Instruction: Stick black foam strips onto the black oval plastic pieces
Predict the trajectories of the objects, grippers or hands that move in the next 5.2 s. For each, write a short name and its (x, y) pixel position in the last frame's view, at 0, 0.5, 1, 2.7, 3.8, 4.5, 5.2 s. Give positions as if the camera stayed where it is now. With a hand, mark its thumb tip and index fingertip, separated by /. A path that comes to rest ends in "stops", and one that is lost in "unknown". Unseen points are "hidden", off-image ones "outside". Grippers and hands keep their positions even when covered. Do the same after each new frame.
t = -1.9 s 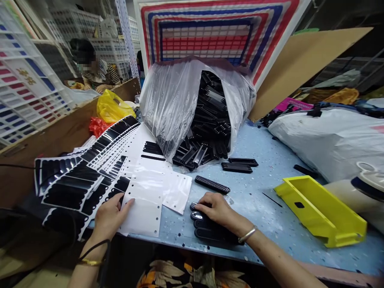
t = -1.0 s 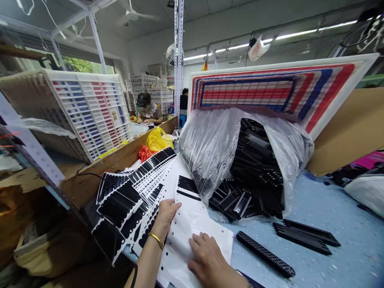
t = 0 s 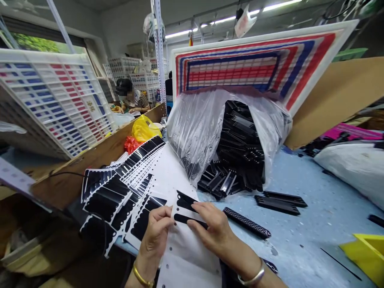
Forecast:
white backing sheet with black strips: (188, 244) (189, 254) (186, 262) (167, 206) (177, 205) stops
black foam strip: (188, 221) (187, 234) (191, 245) hidden (261, 229) (282, 220) (266, 236)
black oval lattice plastic piece: (247, 222) (247, 222) (247, 222) (247, 222) (253, 225) (245, 226) (245, 241)
left hand: (177, 218)/(174, 223) (185, 219)/(187, 214) (192, 230)/(195, 236) (153, 159)/(151, 163) (250, 215)/(242, 225) (231, 219)/(229, 216) (227, 235)/(231, 224)
right hand: (194, 217)/(191, 208) (191, 221)/(190, 223) (187, 222)/(195, 236) (283, 246)/(276, 237) (270, 242)/(261, 238) (293, 231)/(287, 229) (281, 247)/(272, 239)

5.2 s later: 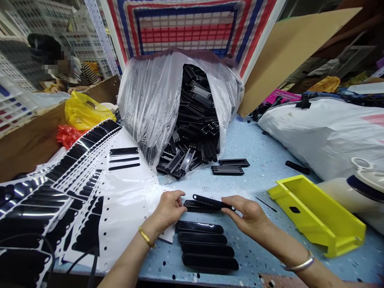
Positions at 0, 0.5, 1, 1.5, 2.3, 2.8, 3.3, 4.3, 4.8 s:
black foam strip: (213, 202) (211, 204) (203, 207) stops
left hand: (183, 209)/(188, 197) (182, 209)/(189, 202) (184, 207)/(188, 202) (184, 207)/(188, 202) (185, 207)/(188, 202) (185, 207)/(188, 201) (184, 207)/(188, 202) (186, 205)/(188, 201) (189, 201)/(187, 202)
right hand: (225, 206)/(219, 201) (221, 209)/(216, 208) (219, 210)/(214, 210) (217, 211)/(213, 212) (216, 211)/(214, 214) stops

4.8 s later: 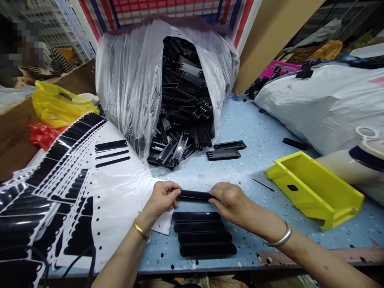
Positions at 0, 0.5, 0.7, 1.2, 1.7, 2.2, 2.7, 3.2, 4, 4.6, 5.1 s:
thin black pick tool: (263, 185) (263, 185) (263, 185) (263, 185) (263, 185) (263, 185) (251, 195) (235, 208) (221, 202) (217, 200) (230, 198)
left hand: (184, 191)/(182, 191) (186, 190)/(183, 193) (186, 190)/(183, 194) (187, 191)/(183, 194) (187, 191)/(183, 194) (184, 190)/(182, 189) (214, 204)/(218, 199) (208, 204)/(212, 202) (207, 206)/(207, 208) (207, 206)/(208, 209) (207, 204)/(214, 206)
right hand: (212, 198)/(211, 202) (211, 198)/(210, 202) (210, 199)/(207, 199) (212, 200)/(206, 199) (222, 198)/(216, 197) (230, 203)/(225, 198) (270, 189)/(260, 191) (234, 206)/(226, 206) (227, 202)/(224, 213) (223, 201)/(222, 212) (225, 197)/(222, 205)

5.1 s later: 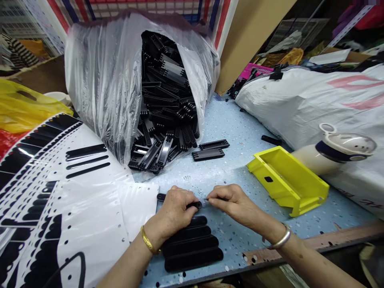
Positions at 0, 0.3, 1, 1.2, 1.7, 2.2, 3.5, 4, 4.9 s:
thin black pick tool: (215, 199) (246, 183) (246, 190) stops
left hand: (193, 208)/(201, 209) (193, 207)/(200, 209) (194, 207)/(200, 209) (179, 206)/(187, 202) (169, 202)/(179, 202) (170, 201)/(178, 201) stops
right hand: (211, 199)/(208, 207) (246, 183)/(239, 174) (199, 203)/(202, 207) (200, 202)/(202, 208) (199, 199)/(201, 205) (201, 199)/(203, 203) (199, 197)/(205, 203) (194, 195)/(197, 198) (188, 182)/(201, 196)

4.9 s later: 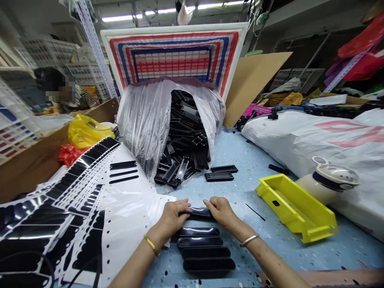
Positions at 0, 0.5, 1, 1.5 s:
black foam strip: (198, 212) (194, 212) (190, 213) (192, 219)
black oval lattice plastic piece: (198, 214) (184, 203) (191, 214) (192, 221)
left hand: (187, 214)/(194, 211) (184, 209)/(183, 207) (182, 212)/(180, 215) (166, 212)/(170, 209)

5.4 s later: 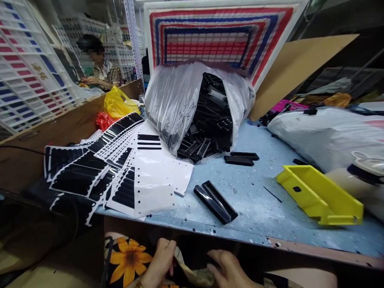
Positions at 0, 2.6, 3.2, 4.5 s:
black oval plastic piece: (239, 161) (235, 165) (217, 189) (220, 192)
black oval plastic piece: (245, 155) hidden (230, 169) (218, 183)
left hand: (176, 236)/(174, 259) (230, 169)/(236, 167) (206, 187)/(213, 190) (201, 191)/(205, 173)

